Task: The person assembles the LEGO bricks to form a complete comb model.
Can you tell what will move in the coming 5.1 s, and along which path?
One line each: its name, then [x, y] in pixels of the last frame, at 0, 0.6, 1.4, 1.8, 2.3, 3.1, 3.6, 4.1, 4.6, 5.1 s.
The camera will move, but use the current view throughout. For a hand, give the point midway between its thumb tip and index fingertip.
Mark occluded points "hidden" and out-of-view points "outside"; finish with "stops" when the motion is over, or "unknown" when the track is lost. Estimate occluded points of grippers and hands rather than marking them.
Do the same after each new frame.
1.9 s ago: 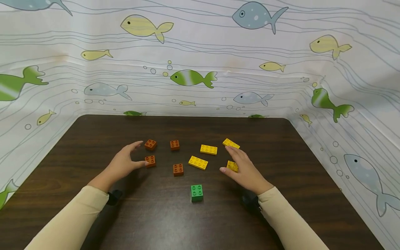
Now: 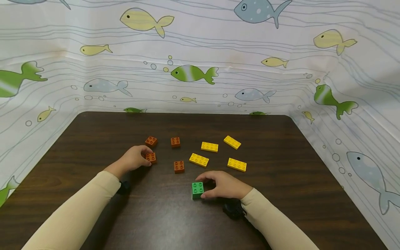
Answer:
brown 2x2 brick: [151, 158] [157, 153] [182, 168] [190, 177] [196, 183] stops
left hand: [148, 160] [155, 155] [179, 171] [187, 182] [194, 188] stops
right hand: [195, 191] [195, 192] [196, 193] [196, 193] [196, 193] [195, 192] [197, 189] [196, 189] [196, 189] [196, 180]

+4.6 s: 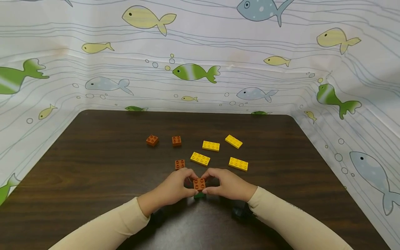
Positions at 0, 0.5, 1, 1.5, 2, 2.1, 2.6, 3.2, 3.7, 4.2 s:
yellow 2x4 plate: [200, 159] [200, 159] [200, 159] [201, 159] [201, 160] [202, 159] [204, 160] [210, 174] [208, 182] [208, 183]
right hand: [198, 188] [197, 179] [197, 159] [196, 160] [196, 161] [196, 160] [200, 163] [206, 177] [205, 185] [203, 187]

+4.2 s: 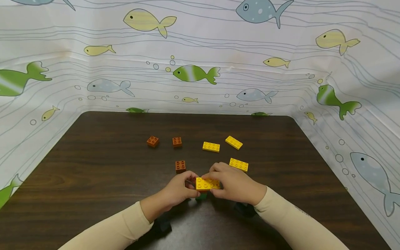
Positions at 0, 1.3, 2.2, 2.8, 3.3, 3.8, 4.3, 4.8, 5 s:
left hand: [196, 190] [197, 187] [197, 187] [184, 167] [175, 160] [176, 165] stops

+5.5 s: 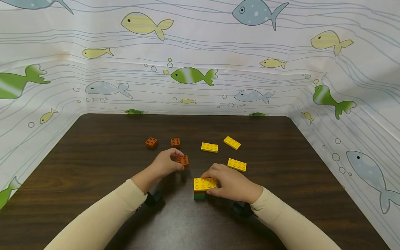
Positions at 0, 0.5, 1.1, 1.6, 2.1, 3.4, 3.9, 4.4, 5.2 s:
brown 2x2 brick: [182, 161] [191, 170] [197, 178] [199, 182] stops
left hand: [179, 164] [189, 174] [195, 181] stops
right hand: [201, 188] [201, 188] [204, 188] [205, 188] [205, 189] [200, 186] [200, 185] [199, 185] [216, 163]

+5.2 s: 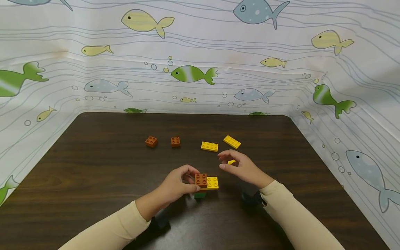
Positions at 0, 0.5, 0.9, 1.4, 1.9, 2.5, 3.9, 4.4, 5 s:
yellow 2x4 plate: [233, 162] [233, 162] [233, 162] [237, 164] [237, 164] [232, 160] [211, 172] [208, 178] [207, 178]
right hand: [217, 162] [228, 154] [233, 155] [232, 161] [232, 165] [227, 162] [207, 175] [202, 181] [201, 181]

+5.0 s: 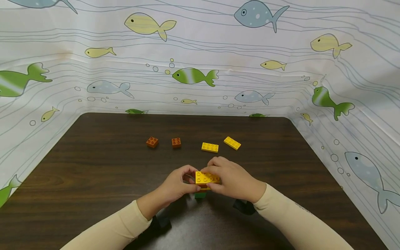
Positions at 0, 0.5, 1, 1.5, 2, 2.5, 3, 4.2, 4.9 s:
left hand: [197, 183] [197, 182] [195, 181] [195, 181] [195, 181] [195, 182] [184, 170] [143, 134] [147, 141]

